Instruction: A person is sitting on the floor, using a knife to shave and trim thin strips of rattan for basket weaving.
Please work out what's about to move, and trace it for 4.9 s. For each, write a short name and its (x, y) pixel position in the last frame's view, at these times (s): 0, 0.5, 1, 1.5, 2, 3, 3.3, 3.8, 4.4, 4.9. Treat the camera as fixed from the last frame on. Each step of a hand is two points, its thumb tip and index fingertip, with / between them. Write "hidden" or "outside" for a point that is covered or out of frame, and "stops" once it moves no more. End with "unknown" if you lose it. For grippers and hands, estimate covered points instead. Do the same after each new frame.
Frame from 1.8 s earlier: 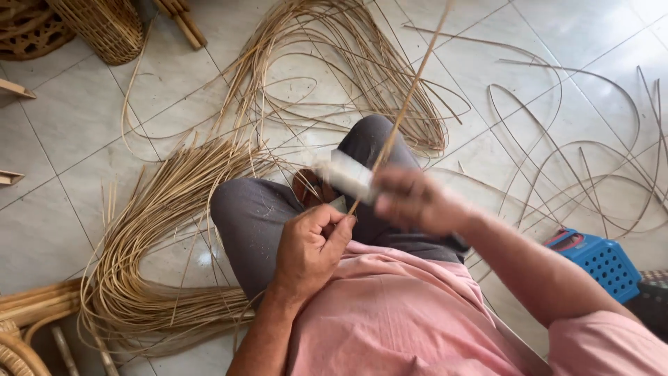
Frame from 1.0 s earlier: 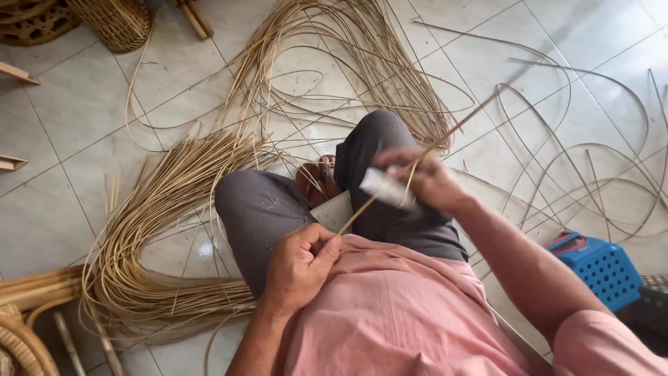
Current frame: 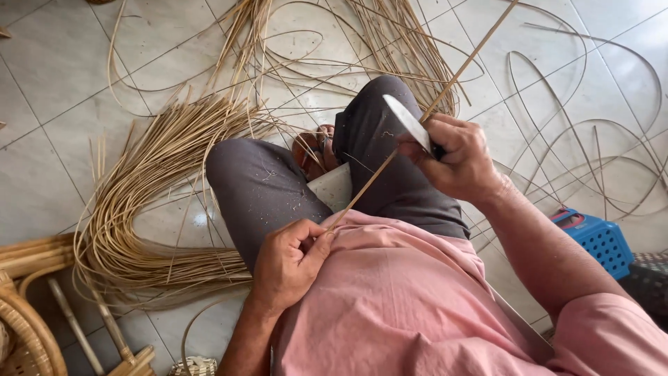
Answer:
black-handled knife: (428, 144) (519, 118) (373, 187) (393, 148) (389, 154) (398, 147) (436, 104) (416, 134) (458, 130) (393, 179)
long thin rattan strip: (401, 147) (418, 137) (376, 121) (390, 117) (387, 124) (402, 121) (415, 112) (416, 100) (432, 117) (391, 143)
left hand: (334, 240)/(327, 246) (319, 243)/(319, 249) (336, 194)/(335, 204) (335, 234)/(336, 245) (343, 174)/(344, 174) (347, 194)/(349, 192) (344, 203)/(344, 200) (369, 167)/(367, 176) (341, 228)/(340, 235) (337, 237)/(342, 230)
right hand: (402, 149)/(428, 159) (550, 39)/(523, 49) (380, 202)/(356, 159) (392, 158)/(382, 121) (397, 159)/(380, 130) (394, 165)/(387, 127) (438, 108)/(436, 93) (420, 137)/(415, 105) (464, 127)/(430, 100) (405, 194)/(382, 166)

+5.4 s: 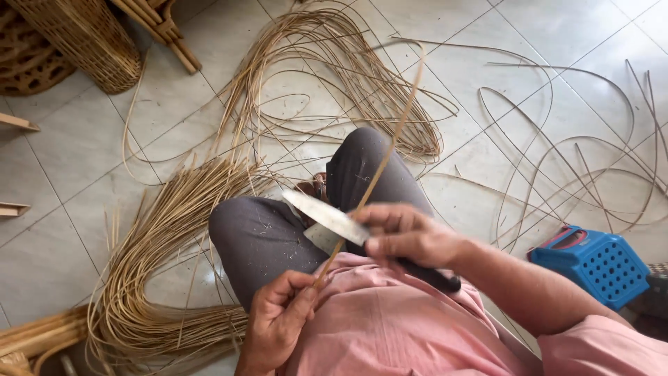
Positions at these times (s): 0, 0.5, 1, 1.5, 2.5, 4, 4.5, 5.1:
black-handled knife: (365, 238) (350, 218) (347, 220) (336, 217) (344, 239) (347, 259) (348, 240) (393, 190)
long thin rattan strip: (376, 178) (357, 165) (350, 165) (356, 170) (356, 167) (357, 182) (353, 180) (355, 189)
left hand: (314, 295)/(321, 292) (330, 254)/(334, 227) (328, 241)/(334, 228) (327, 226)/(318, 233) (318, 235)/(320, 240) (324, 252)/(321, 252) (321, 252)/(317, 253) (325, 260)/(325, 262)
right hand: (374, 250)/(346, 228) (356, 231)/(335, 204) (349, 229)/(325, 196) (343, 231)/(327, 204) (340, 248)/(317, 214) (351, 264)/(320, 240) (361, 244)/(327, 218) (400, 178)/(360, 159)

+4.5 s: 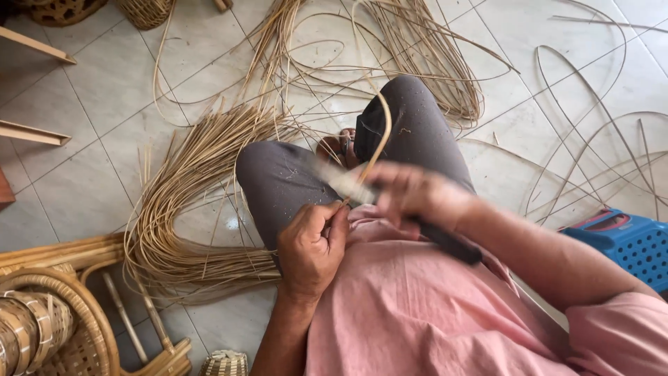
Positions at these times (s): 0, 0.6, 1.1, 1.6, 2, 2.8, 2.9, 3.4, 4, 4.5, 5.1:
black-handled knife: (376, 198) (431, 147) (410, 141) (398, 148) (384, 157) (407, 148) (420, 137) (413, 144) (402, 163) (404, 157) (394, 146)
long thin rattan strip: (386, 134) (389, 144) (389, 144) (382, 140) (378, 126) (399, 129) (408, 128) (400, 127) (398, 128) (388, 119) (382, 117)
left hand: (346, 209)/(342, 210) (351, 217)/(350, 220) (360, 214)/(356, 216) (346, 211)/(360, 217) (360, 211)/(362, 195) (353, 230)/(352, 230) (348, 229)/(348, 228) (350, 243)/(352, 218) (347, 208)/(358, 197) (341, 231)/(348, 211) (336, 242)/(350, 228)
right hand: (390, 204)/(354, 175) (441, 133)/(397, 110) (418, 118)/(385, 112) (404, 145)/(373, 125) (392, 160)/(371, 139) (416, 151)/(396, 126) (427, 138)/(403, 106) (416, 143)/(397, 105) (411, 161)/(393, 135) (406, 164)/(381, 137) (398, 151)/(378, 129)

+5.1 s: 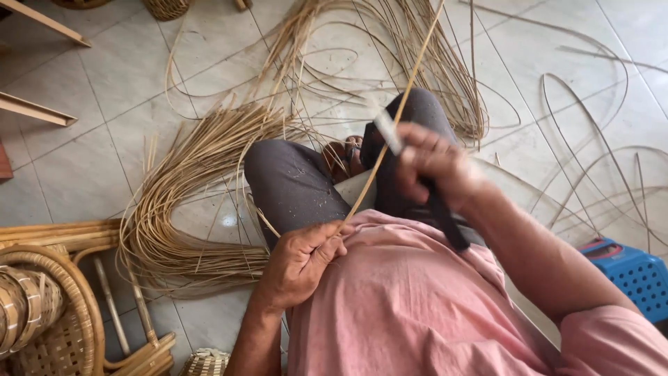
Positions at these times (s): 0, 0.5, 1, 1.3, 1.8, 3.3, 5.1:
black-handled knife: (403, 153) (431, 100) (431, 90) (396, 138) (377, 199) (406, 147) hidden
long thin rattan strip: (395, 123) (401, 115) (403, 107) (394, 108) (397, 130) (404, 116) (409, 98)
left hand: (338, 242)/(352, 229) (324, 257)/(340, 222) (346, 218)/(356, 192) (327, 208)/(336, 188) (338, 230)/(338, 208) (345, 210)/(348, 205) (326, 228)/(337, 223)
right hand: (407, 157)/(389, 135) (437, 106)/(427, 79) (439, 99)/(408, 60) (406, 142)/(387, 123) (379, 207)/(361, 195) (413, 138)/(404, 148) unknown

